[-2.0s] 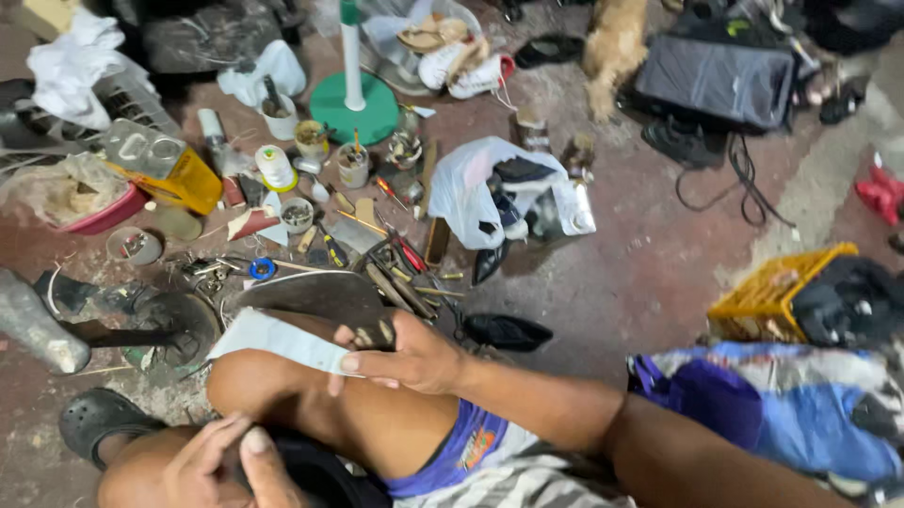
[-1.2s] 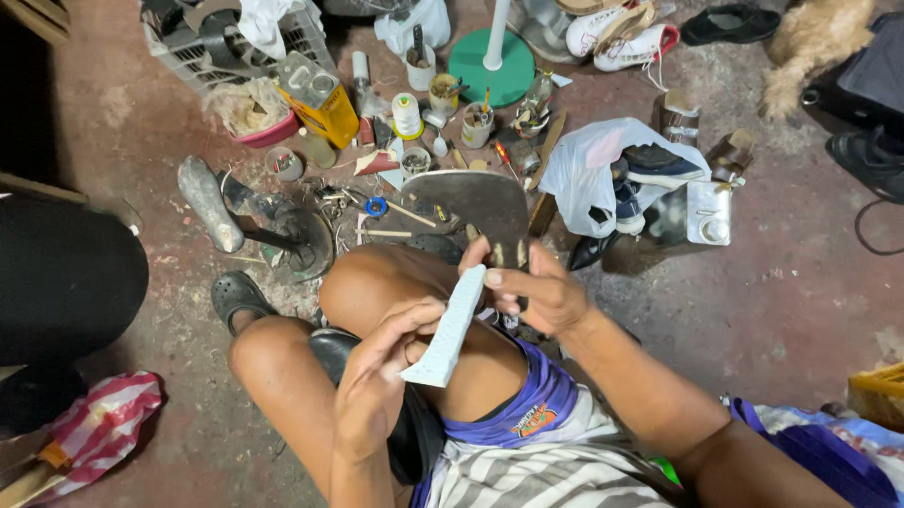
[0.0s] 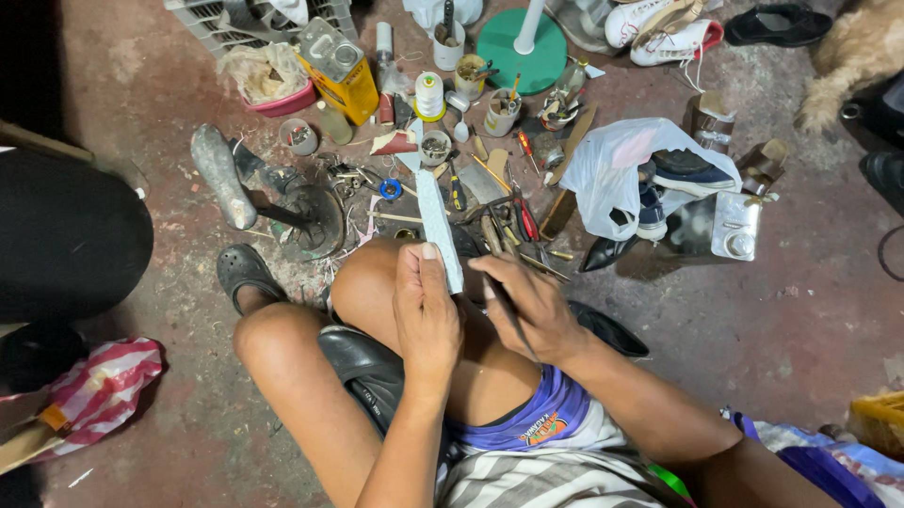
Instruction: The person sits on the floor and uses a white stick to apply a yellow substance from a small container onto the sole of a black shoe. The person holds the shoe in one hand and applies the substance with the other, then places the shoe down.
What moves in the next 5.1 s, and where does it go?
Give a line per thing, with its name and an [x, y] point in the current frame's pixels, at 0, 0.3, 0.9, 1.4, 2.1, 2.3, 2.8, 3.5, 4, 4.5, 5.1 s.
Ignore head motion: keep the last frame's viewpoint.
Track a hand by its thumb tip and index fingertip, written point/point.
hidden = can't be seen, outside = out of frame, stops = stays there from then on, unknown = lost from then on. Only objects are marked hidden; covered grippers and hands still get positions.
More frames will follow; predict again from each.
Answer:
white foam stick: [438, 230] [443, 226] [441, 228] [442, 230] [447, 241] [443, 246] [447, 235] [444, 243] [455, 264] [461, 265] [460, 276]
broad dark knife: [508, 310] [484, 307] [480, 300] [476, 288] [477, 274] [472, 270] [477, 297] [462, 252] [468, 273] [483, 291] [464, 264]
left hand: [428, 250]/[448, 266] [436, 250]/[451, 263] [437, 250]/[447, 261] [438, 253]/[447, 263] [450, 255]/[460, 265] [441, 257]/[455, 267] [440, 251]/[448, 256] [439, 251]/[453, 257] [434, 250]/[448, 258] [441, 250]/[457, 257] [443, 259]/[457, 264]
right hand: [492, 290]/[485, 258] [488, 288]/[477, 256] [470, 282]/[469, 257] [488, 279]/[476, 242] [480, 268]/[475, 218] [478, 278]/[471, 229] [471, 273]/[471, 251] [465, 254]/[456, 206] [469, 270]/[466, 235] [469, 271]/[472, 248] [470, 258]/[452, 232]

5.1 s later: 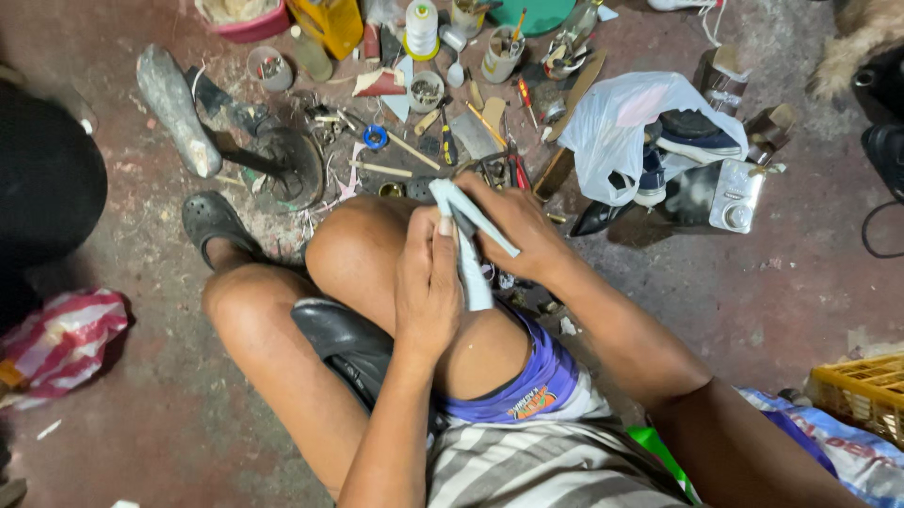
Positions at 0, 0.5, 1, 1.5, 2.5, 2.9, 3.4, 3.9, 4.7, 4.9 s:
white foam stick: [463, 244] [474, 255] [466, 259] [471, 273] [467, 234] [456, 226] [455, 231] [445, 241] stops
broad dark knife: [466, 229] [479, 243] [483, 263] [483, 219] [550, 180] [479, 269] [474, 239] [458, 241] [457, 241] [458, 227]
left hand: [445, 225]/[460, 230] [451, 217]/[463, 226] [445, 218]/[458, 226] [467, 238]/[474, 249] [457, 231]/[480, 236] [440, 224]/[456, 239] [446, 226]/[458, 241] [428, 217]/[428, 188] [430, 221]/[423, 179] [433, 219]/[418, 174]
right hand: [474, 222]/[456, 191] [493, 232]/[470, 197] [480, 240]/[471, 205] [480, 218]/[473, 201] [497, 189]/[482, 173] [465, 244]/[469, 213] [467, 220]/[468, 196] [469, 242]/[459, 208] [444, 225]/[446, 195] [457, 220]/[448, 181]

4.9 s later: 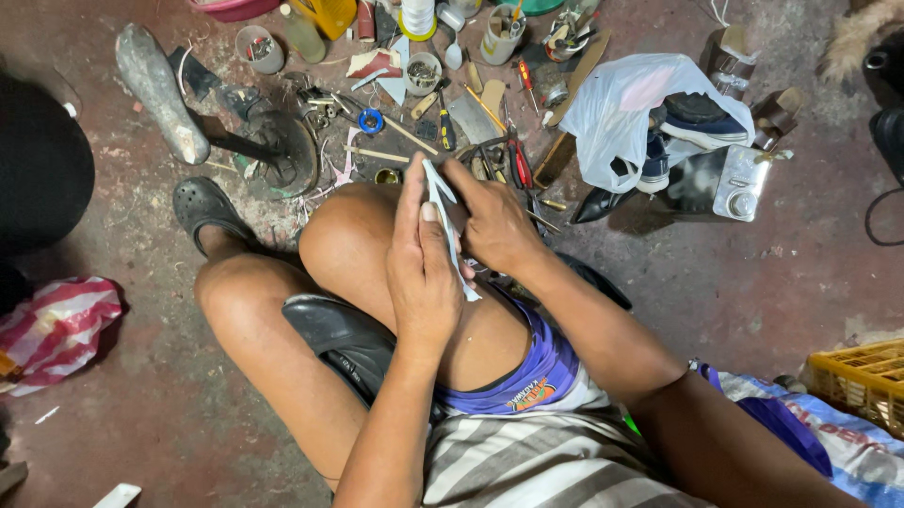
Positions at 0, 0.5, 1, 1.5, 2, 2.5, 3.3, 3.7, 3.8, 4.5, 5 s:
white foam stick: [448, 233] [447, 238] [447, 252] [449, 249] [455, 253] [478, 259] [446, 263] [450, 259] [451, 258] [443, 265] [458, 263]
broad dark knife: [456, 214] [462, 236] [507, 150] [480, 234] [472, 229] [474, 185] [471, 278] [469, 254] [465, 246] [459, 248] [460, 222]
left hand: [430, 207]/[414, 160] [435, 216]/[424, 168] [437, 231]/[405, 176] [437, 228]/[432, 184] [447, 232]/[438, 179] [463, 236]/[442, 178] [431, 236]/[426, 194] [436, 237]/[431, 194] [436, 236]/[429, 193] [433, 236]/[419, 194] [446, 244]/[415, 189]
right hand: [454, 207]/[445, 167] [443, 214]/[444, 184] [473, 168]/[458, 173] [455, 228]/[453, 200] [463, 217]/[457, 183] [469, 197]/[465, 171] [448, 265]/[448, 222] [451, 244]/[452, 213] [457, 236]/[450, 207] [445, 238]/[439, 203] [451, 221]/[446, 187]

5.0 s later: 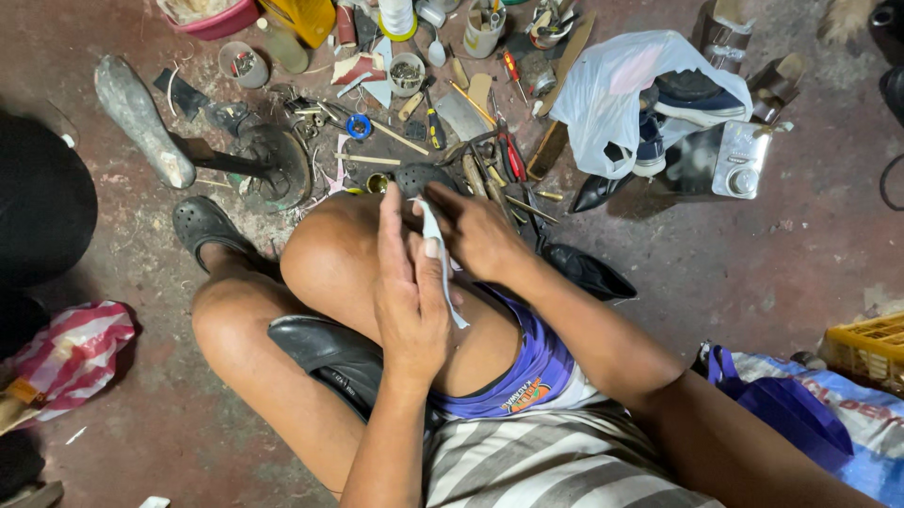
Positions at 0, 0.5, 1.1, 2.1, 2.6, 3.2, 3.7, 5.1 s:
white foam stick: [441, 262] [428, 271] [268, 349] [197, 303] [271, 366] [442, 181] [260, 132] [268, 318]
broad dark knife: [444, 220] [497, 187] [528, 125] [502, 105] [433, 158] hidden hidden hidden
black shoe: [335, 367] [335, 367] [335, 367] [335, 367] [335, 367] [354, 412] [260, 467] outside
small jar of yellow glue: [379, 183] [379, 183] [379, 183] [379, 183] [379, 183] [379, 183] [379, 183] [301, 314]
left hand: [427, 245]/[392, 191] [409, 243]/[387, 188] [233, 336]/[242, 303] [123, 310]/[188, 298] [249, 394]/[255, 341] [322, 382]/[273, 336] [196, 486]/[167, 429] outside
right hand: [438, 219]/[431, 185] [426, 210]/[424, 199] [496, 161]/[495, 153] [489, 115]/[512, 97] [327, 357]/[289, 305] [443, 225]/[419, 192] [277, 161]/[288, 137] [308, 345]/[249, 312]

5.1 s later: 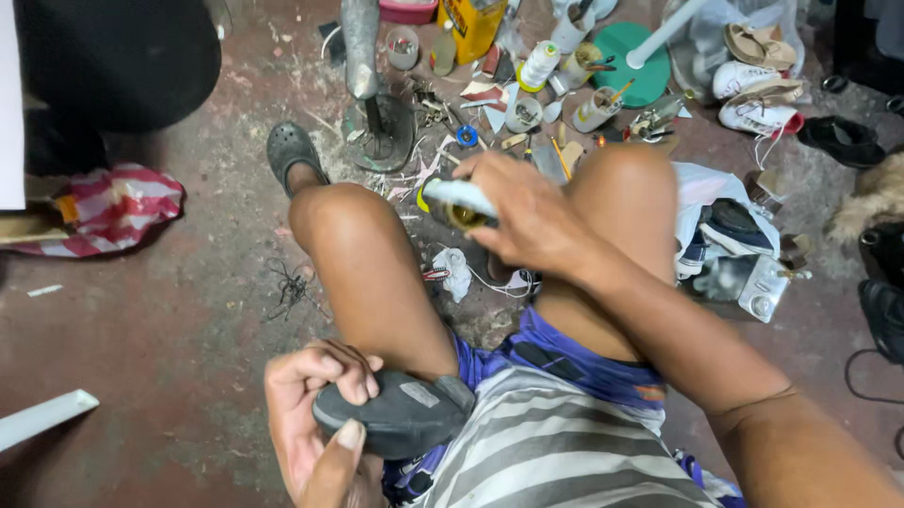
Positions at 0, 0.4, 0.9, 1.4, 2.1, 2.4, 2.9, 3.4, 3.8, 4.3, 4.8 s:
white foam stick: [463, 196] [443, 232] [575, 363] [550, 306] [508, 195] [520, 205] [490, 217] [477, 216] [484, 206] [770, 173] [537, 305]
black shoe: [395, 412] [441, 410] [485, 359] [486, 347] [487, 392] [483, 400] [486, 397] [487, 397] [487, 393] [507, 378] [516, 366]
small jar of yellow glue: [466, 213] [446, 213] [460, 224] stops
left hand: [361, 425]/[327, 362] [407, 406]/[399, 395] [458, 318]/[459, 317] [472, 288]/[470, 279] [438, 332]/[457, 340] [439, 340]/[459, 348] [439, 339]/[458, 346] [429, 338]/[455, 345] [432, 333]/[459, 342] [475, 317]/[490, 332] [485, 308]/[504, 318]
right hand: [473, 236]/[461, 181] [473, 246]/[452, 207] [512, 389]/[556, 337] [510, 331]/[541, 305] [539, 200]/[523, 179] [539, 218]/[524, 188] [484, 230]/[477, 195] [473, 224]/[469, 198] [484, 218]/[483, 195] [665, 175]/[651, 162] [556, 298]/[540, 281]

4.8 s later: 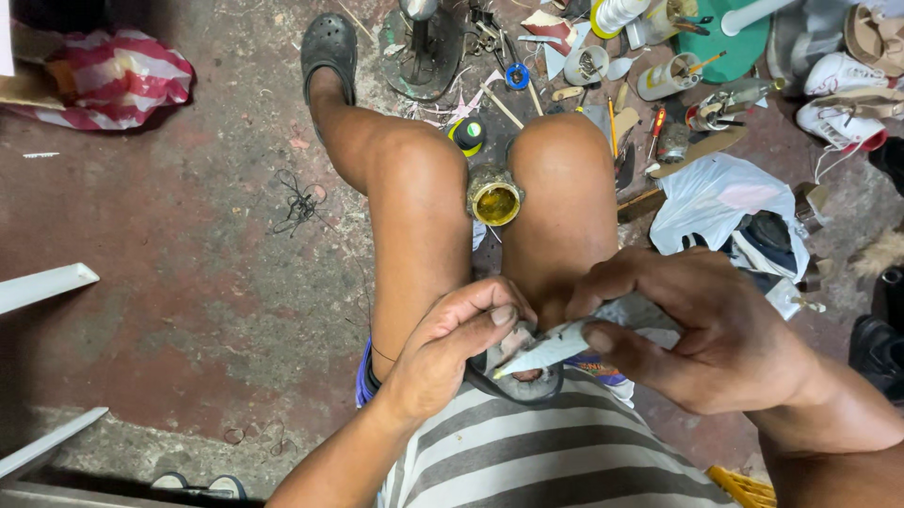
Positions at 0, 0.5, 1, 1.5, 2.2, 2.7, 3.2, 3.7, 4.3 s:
white foam stick: [572, 339] [567, 351] [579, 353] [606, 358] [574, 224] [527, 190] [772, 273] [623, 341] [585, 348]
black shoe: [517, 364] [515, 361] [511, 352] [508, 351] [485, 375] [481, 368] [473, 350] stops
left hand: [508, 317]/[525, 329] [504, 313]/[520, 325] [495, 305]/[509, 322] [482, 303]/[500, 318] [434, 331]/[454, 348] [434, 322]/[451, 337] [423, 292]/[445, 314] [434, 301]/[450, 317] [428, 307]/[444, 320]
right hand: [595, 337]/[583, 314] [598, 349]/[584, 324] [610, 359]/[608, 338] [630, 361]/[624, 339] [570, 242]/[578, 198] [532, 200]/[530, 173] [814, 274]/[808, 234] [646, 376]/[634, 354] [624, 384]/[600, 358]

